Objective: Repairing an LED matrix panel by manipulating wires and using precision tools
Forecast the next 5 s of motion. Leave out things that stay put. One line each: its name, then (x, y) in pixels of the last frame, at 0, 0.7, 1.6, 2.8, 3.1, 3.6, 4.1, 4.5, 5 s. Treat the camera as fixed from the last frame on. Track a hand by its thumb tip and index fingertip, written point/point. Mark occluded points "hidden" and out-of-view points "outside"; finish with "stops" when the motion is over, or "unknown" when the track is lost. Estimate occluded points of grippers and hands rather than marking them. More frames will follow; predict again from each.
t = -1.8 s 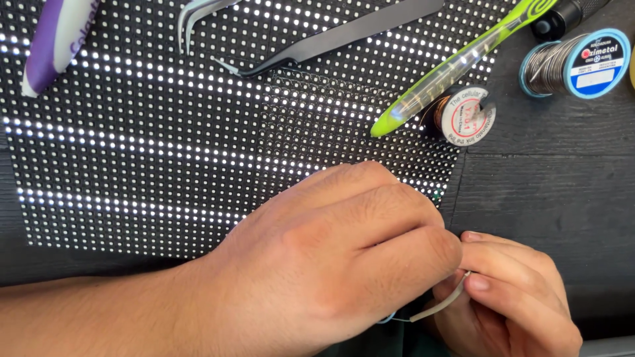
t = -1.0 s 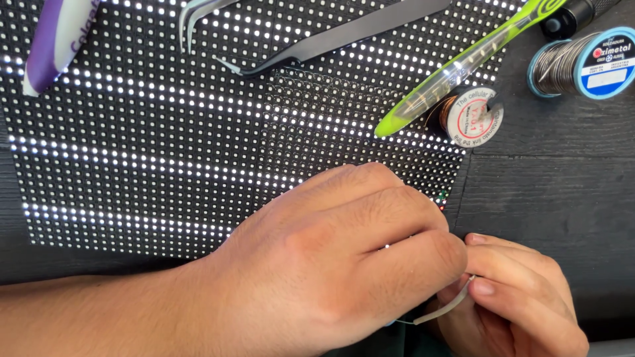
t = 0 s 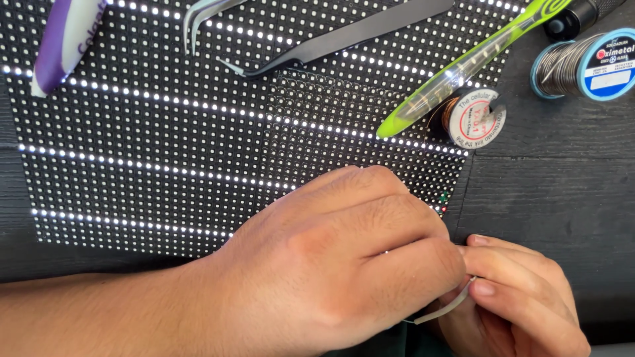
left hand: (448, 258)/(416, 275) (445, 247)/(420, 273) (446, 249)/(419, 275) (443, 247)/(415, 276) (443, 250)/(417, 275) (442, 248)/(421, 268) (442, 246)/(421, 269) (434, 241)/(420, 270) (438, 242)/(423, 270)

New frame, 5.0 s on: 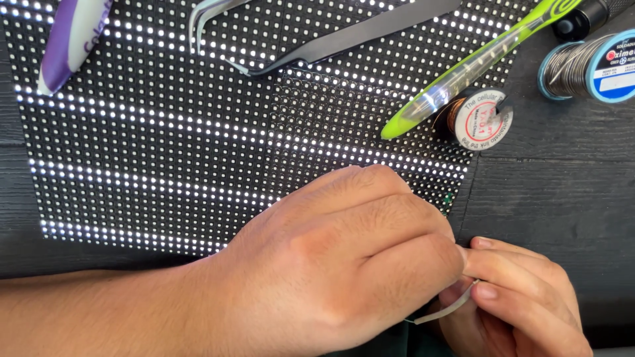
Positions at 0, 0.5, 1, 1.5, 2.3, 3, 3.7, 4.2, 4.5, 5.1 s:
thin jumper wire with white-sleeved needle probes: (447, 310) (450, 312) (458, 317) (473, 331) (467, 331) (467, 331) (468, 333) (466, 332) stops
left hand: (446, 244)/(430, 272) (451, 254)/(434, 271) (464, 263)/(441, 276) (484, 286)/(481, 285) (476, 287)/(467, 280) (472, 285)/(464, 286) (478, 290)/(466, 288) (475, 290)/(463, 287) (472, 281)/(460, 293) (448, 258)/(438, 288)
right hand: (441, 284)/(483, 289) (441, 280)/(483, 290) (445, 282)/(487, 293) (458, 281)/(498, 302) (460, 279)/(497, 303) (459, 281)/(497, 303) (463, 281)/(498, 305) (460, 281)/(496, 303) (461, 282)/(495, 303) (454, 285)/(498, 302)

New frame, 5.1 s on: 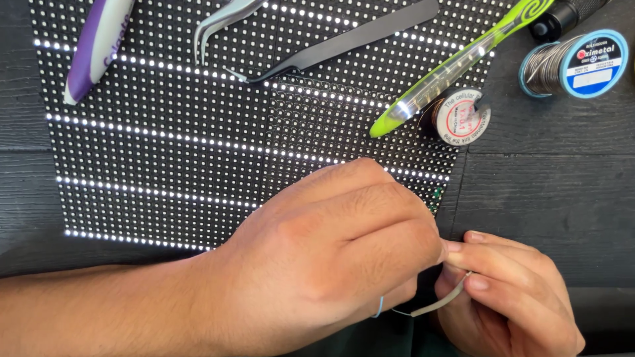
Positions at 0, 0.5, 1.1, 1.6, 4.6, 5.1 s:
thin jumper wire with white-sleeved needle probes: (442, 302) outside outside outside outside outside
left hand: (416, 234)/(409, 261) (451, 312)/(467, 310) outside outside unknown
right hand: (438, 270)/(477, 283) (470, 329)/(526, 340) outside outside outside outside

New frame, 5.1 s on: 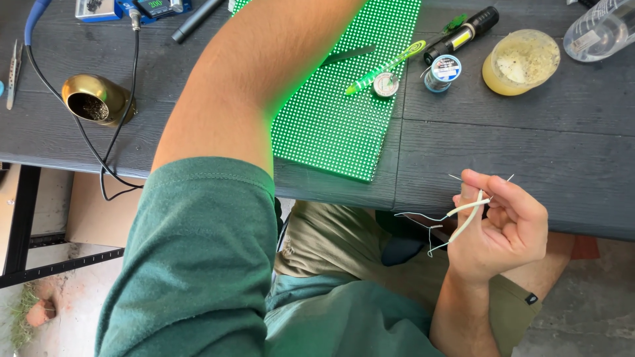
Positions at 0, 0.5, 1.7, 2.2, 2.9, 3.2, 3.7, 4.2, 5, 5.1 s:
thin jumper wire with white-sleeved needle probes: (461, 227) (454, 227) (426, 226) (394, 167) (381, 125) (374, 124) (377, 124) (373, 124) (367, 121) (366, 120)
right hand: (469, 176)/(496, 184) (460, 179)/(480, 188) (500, 197)/(478, 188) (438, 156)/(432, 160) (406, 139)/(406, 135) (397, 141)/(396, 137) (392, 139)/(392, 131) (386, 130)/(384, 125) (373, 121)/(372, 124) (372, 123)/(372, 124)

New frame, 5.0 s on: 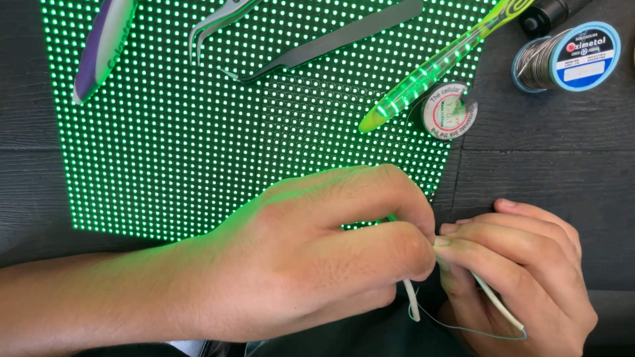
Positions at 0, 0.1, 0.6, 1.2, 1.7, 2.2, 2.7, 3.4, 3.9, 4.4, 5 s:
thin jumper wire with white-sleeved needle probes: (466, 329) (464, 326) (457, 317) (459, 313) (453, 312) (451, 310) (454, 311) (432, 313) (417, 309) stops
left hand: (392, 241)/(410, 268) (395, 240)/(405, 262) (391, 230)/(399, 255) (411, 235)/(388, 257) (407, 236)/(379, 256) (405, 233)/(380, 256) (409, 237)/(380, 258) (377, 225)/(342, 260) (368, 219)/(341, 260) (367, 217)/(340, 256) (368, 210)/(336, 254)
right hand: (446, 248)/(442, 246) (445, 248)/(441, 244) (440, 241)/(438, 239) (441, 243)/(438, 239) (438, 246)/(435, 238) (438, 246)/(435, 238) (440, 241)/(435, 239) (433, 255)/(434, 238) (408, 265)/(410, 236) (407, 255)/(409, 232) (411, 255)/(411, 232)

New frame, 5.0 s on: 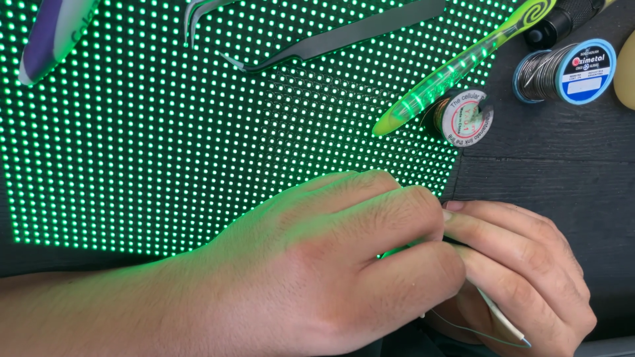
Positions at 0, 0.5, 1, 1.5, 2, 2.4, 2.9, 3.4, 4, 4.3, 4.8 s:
thin jumper wire with white-sleeved needle probes: (478, 333) (484, 332) (476, 331) (471, 336) (464, 340) (464, 338) (463, 341) (463, 341) (462, 339) (460, 339) (470, 345)
left hand: (427, 231)/(392, 282) (432, 230)/(400, 279) (418, 229)/(409, 278) (409, 241)/(403, 279) (406, 249)/(405, 279) (405, 246)/(402, 280) (406, 247)/(399, 281) (405, 248)/(400, 281) (405, 248)/(403, 278) stops
right hand: (451, 274)/(442, 246) (457, 271)/(443, 243) (443, 268)/(438, 240) (431, 263)/(433, 242) (430, 268)/(431, 245) (428, 265)/(429, 243) (430, 266)/(431, 244) (429, 267)/(432, 245) (426, 266)/(431, 244) (433, 270)/(431, 247) (435, 274)/(432, 246)

